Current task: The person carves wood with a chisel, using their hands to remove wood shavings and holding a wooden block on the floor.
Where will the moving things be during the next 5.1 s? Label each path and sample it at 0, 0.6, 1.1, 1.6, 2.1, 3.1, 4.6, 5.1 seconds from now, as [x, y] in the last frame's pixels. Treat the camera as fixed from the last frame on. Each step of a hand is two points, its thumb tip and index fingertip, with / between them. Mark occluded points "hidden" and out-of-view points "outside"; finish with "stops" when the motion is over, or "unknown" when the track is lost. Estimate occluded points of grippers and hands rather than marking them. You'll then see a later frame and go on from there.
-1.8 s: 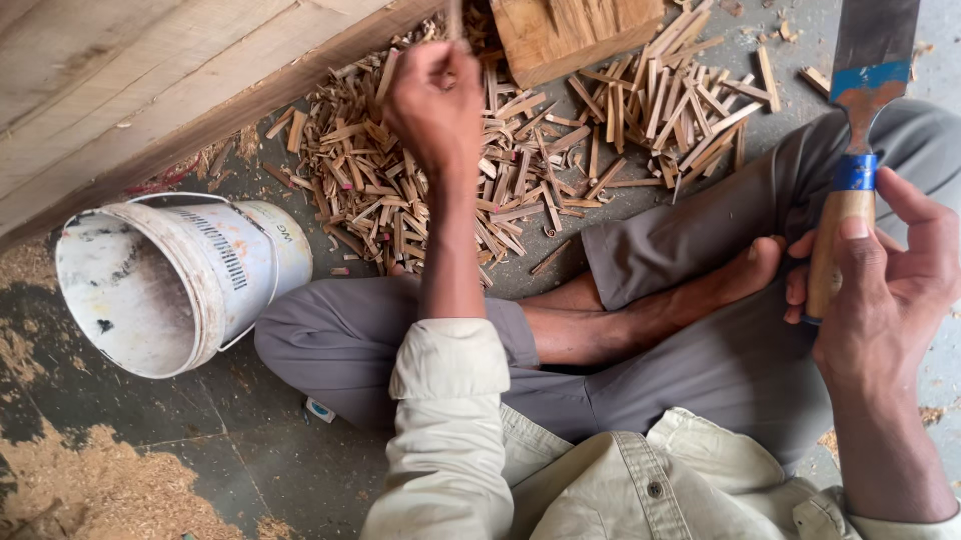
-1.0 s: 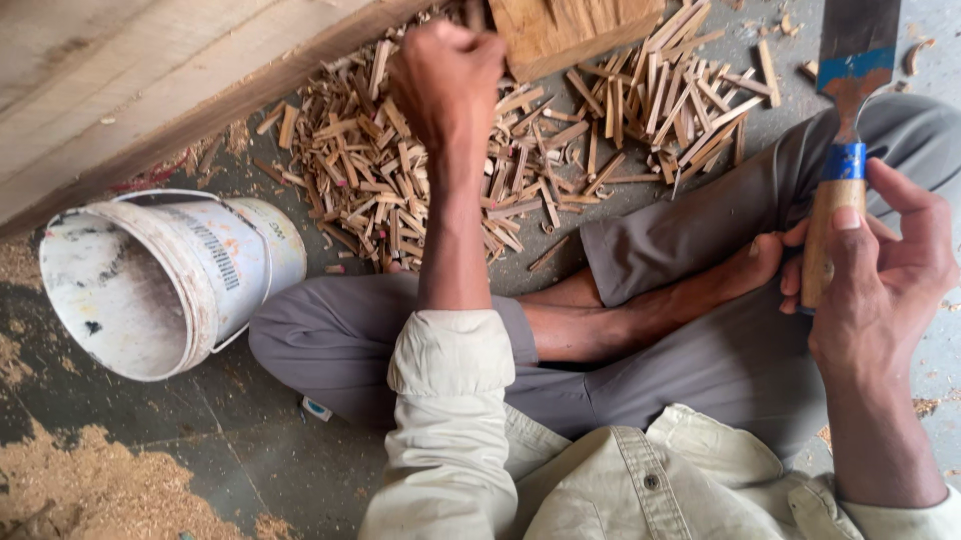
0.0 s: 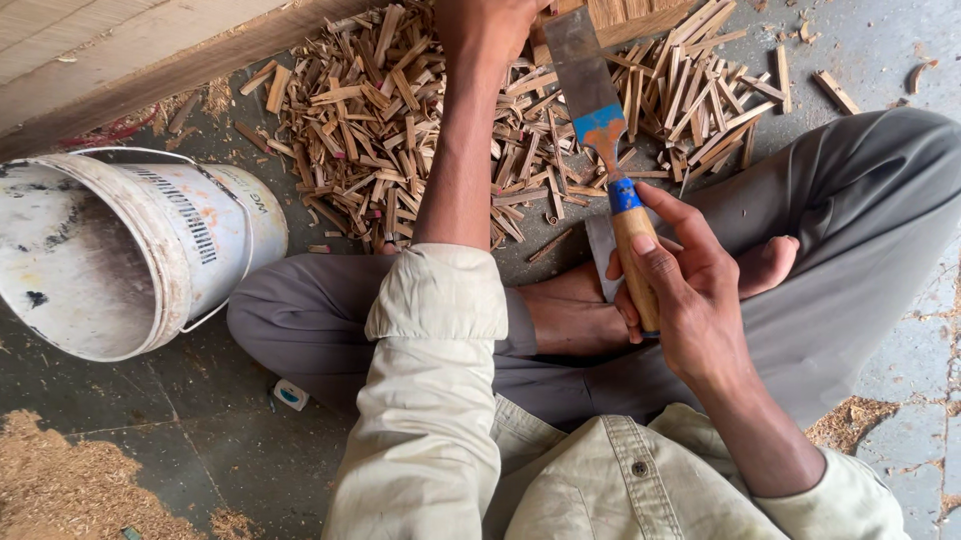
wide chisel with wooden handle and blue collar: [623, 195] [603, 179] [596, 180] [601, 174] [597, 149] [907, 116] [586, 139] [718, 144]
small thin wooden strip: [562, 8] [556, 0] outside outside outside outside hidden hidden
left hand: outside/[512, 1] [555, 46]/[539, 12] [564, 139]/[580, 94] [570, 123]/[579, 88] [566, 98]/[579, 63] outside [550, 95]/[572, 63] outside
right hand: [641, 236]/[635, 188] [616, 219]/[614, 171] [612, 217]/[609, 179] [613, 200]/[610, 170] [609, 160]/[601, 136] [916, 181]/[917, 128] [600, 170]/[598, 147] [734, 189]/[732, 141]

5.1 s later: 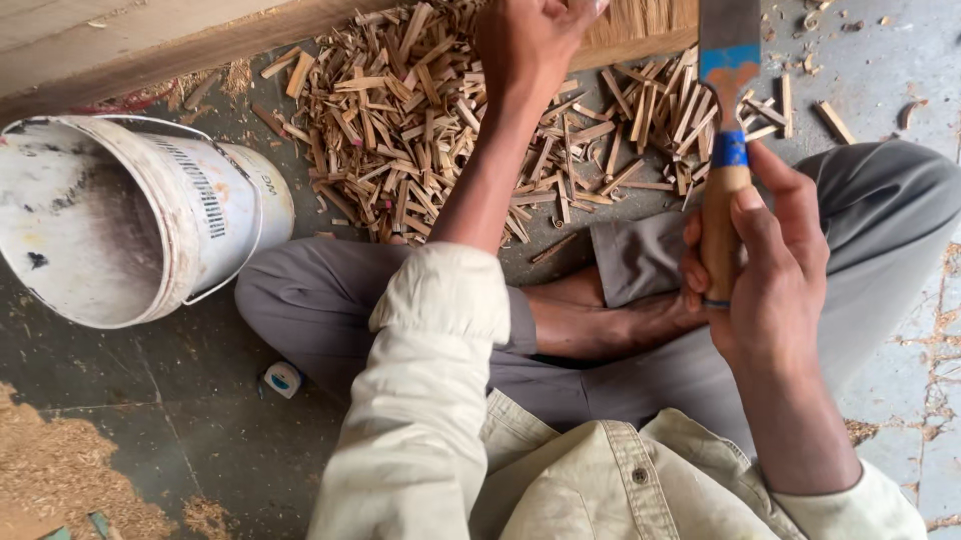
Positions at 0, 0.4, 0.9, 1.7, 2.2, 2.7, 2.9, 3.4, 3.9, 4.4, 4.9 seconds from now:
wide chisel with wooden handle and blue collar: [728, 150] [684, 207] [625, 167] [618, 111] [754, 199] [703, 201] [676, 204] [619, 181] [599, 125] [684, 191] [687, 195]
small thin wooden strip: hidden [563, 13] hidden hidden outside outside outside hidden hidden hidden outside
left hand: outside outside/[548, 1] [583, 141]/[601, 99] [542, 40]/[554, 17] outside outside outside [572, 140]/[600, 108] [566, 79]/[582, 64] [563, 10]/outside outside
right hand: [743, 194]/[741, 149] [707, 246]/[699, 203] [650, 197]/[634, 169] [638, 150]/[629, 118] [768, 243]/[763, 202] [721, 240]/[714, 200] [697, 242]/[684, 203] [641, 212]/[627, 181] [611, 153]/[606, 134] [700, 234]/[692, 192] [700, 237]/[695, 194]

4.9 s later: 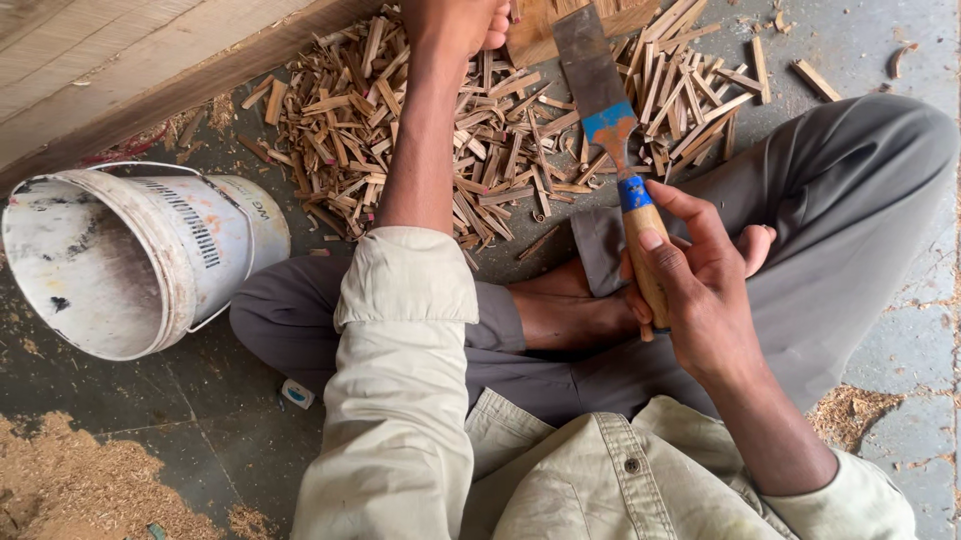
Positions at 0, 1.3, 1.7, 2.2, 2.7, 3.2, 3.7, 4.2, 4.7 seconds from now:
wide chisel with wooden handle and blue collar: [634, 192] [568, 111] [810, 216] [820, 204] [826, 202] [679, 187] [594, 191] [607, 196] [646, 193]
small thin wooden strip: [514, 10] hidden hidden outside [550, 9] hidden hidden hidden [527, 8]
left hand: outside [501, 49]/[505, 28] outside outside outside outside/[516, 4] outside/[502, 2] outside [502, 4]/[487, 3]
right hand: [648, 232]/[645, 190] [598, 151]/[588, 122] [815, 266]/[826, 223] [830, 256]/[834, 209] [835, 250]/[840, 206] [673, 247]/[681, 183] [602, 225]/[596, 184] [616, 231]/[611, 187] [657, 230]/[648, 184]

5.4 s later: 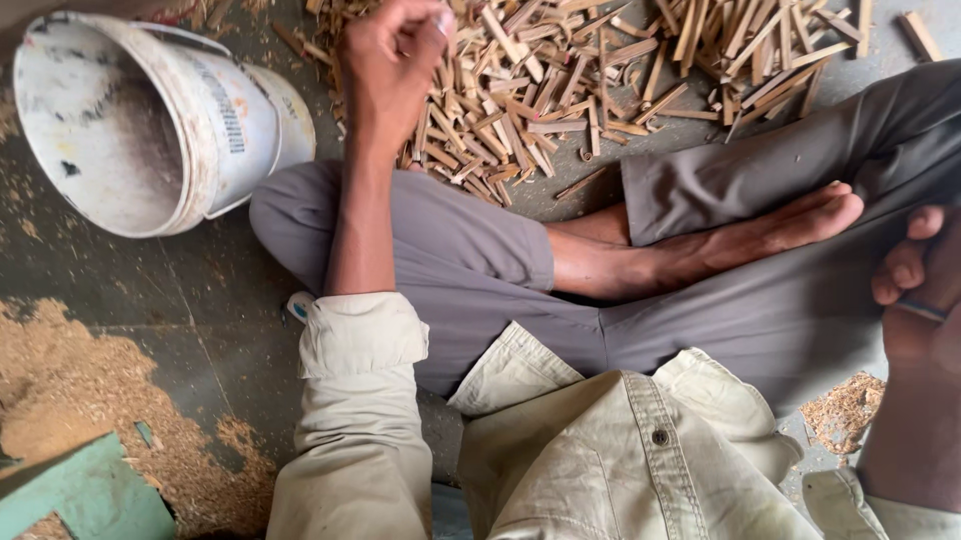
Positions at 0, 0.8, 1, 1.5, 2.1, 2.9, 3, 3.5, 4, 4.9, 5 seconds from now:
wide chisel with wooden handle and blue collar: [952, 233] [919, 89] [919, 88] [921, 79] [927, 79] [871, 99] [779, 105] [634, 88] [620, 37] [718, 109] [699, 104]
small thin wooden strip: hidden hidden hidden [569, 64] hidden hidden hidden hidden hidden outside outside
left hand: [447, 20]/[451, 14] [482, 124]/[490, 123] [490, 114]/[498, 111] [566, 86]/[560, 112] outside outside outside [595, 44]/outside [589, 10]/outside outside outside
right hand: outside/[929, 232] [908, 144]/[895, 140] [927, 147]/[906, 135] [922, 137]/[908, 121] [918, 126]/[907, 102] [838, 168]/[866, 112] [765, 175]/[794, 106] [650, 128]/[654, 80] [630, 81]/[633, 50] [734, 146]/[744, 99] [715, 144]/[719, 97]

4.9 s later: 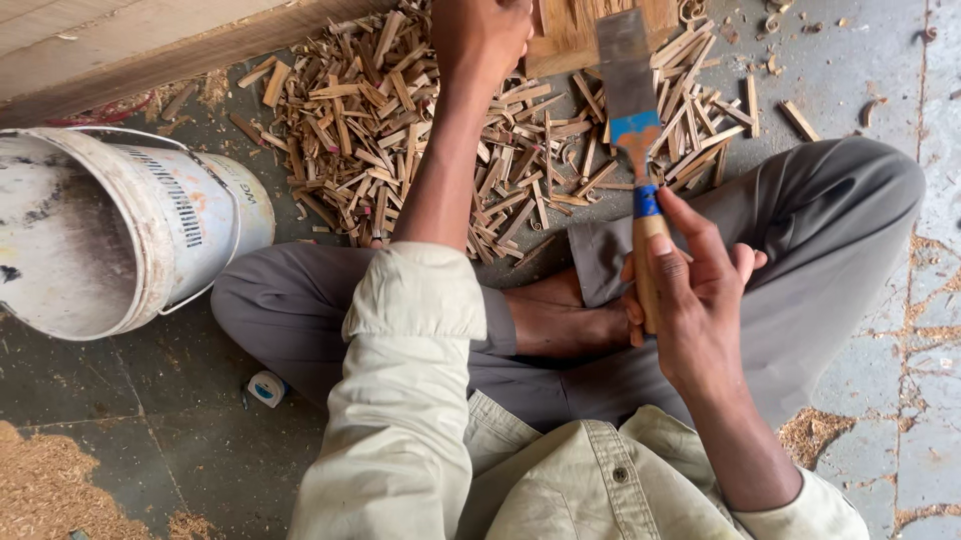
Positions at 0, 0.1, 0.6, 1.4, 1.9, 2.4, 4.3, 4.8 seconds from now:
wide chisel with wooden handle and blue collar: [646, 201] [630, 198] [583, 153] [851, 233] [840, 195] [849, 259] hidden [830, 265]
left hand: outside/[511, 3] outside [546, 118]/[566, 90] outside [547, 106]/[540, 95] [504, 131]/[514, 133] [395, 117]/[377, 113] [365, 115]/[362, 120]
right hand: [663, 235]/[665, 191] [648, 234]/[645, 190] [592, 175]/[589, 148] [845, 265]/[865, 226] [841, 242]/[859, 205] [865, 263]/[819, 282] [827, 249]/[813, 252] [835, 240]/[819, 242]

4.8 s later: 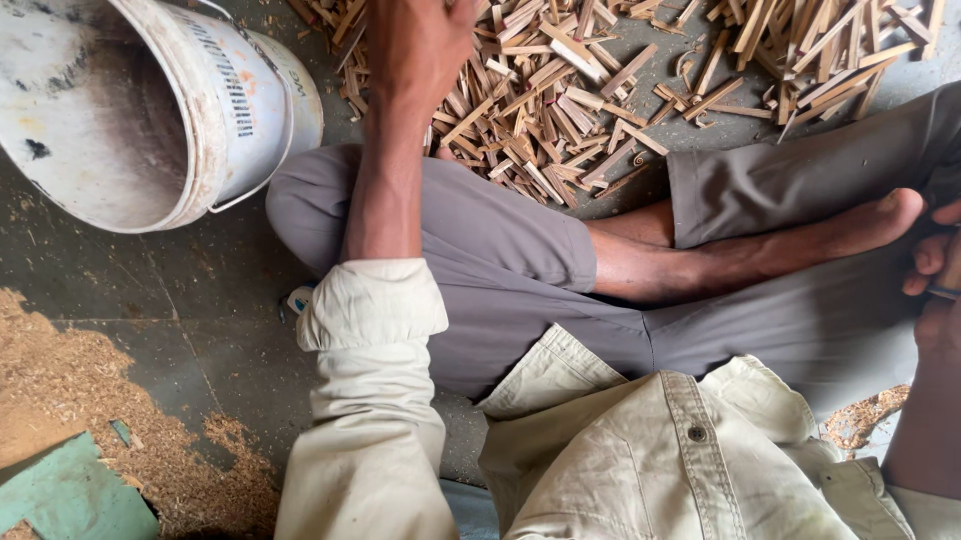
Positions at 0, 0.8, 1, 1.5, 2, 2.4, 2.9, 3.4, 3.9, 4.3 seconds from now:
wide chisel with wooden handle and blue collar: [952, 262] outside outside outside outside outside outside outside outside [781, 138]
left hand: [475, 13]/[471, 18] outside outside outside outside outside outside outside outside [727, 70]/[752, 6]
right hand: outside/[943, 236] outside/[949, 236] outside/[948, 236] outside/[943, 228] outside/[955, 225] outside outside outside outside [802, 193]/[799, 134]

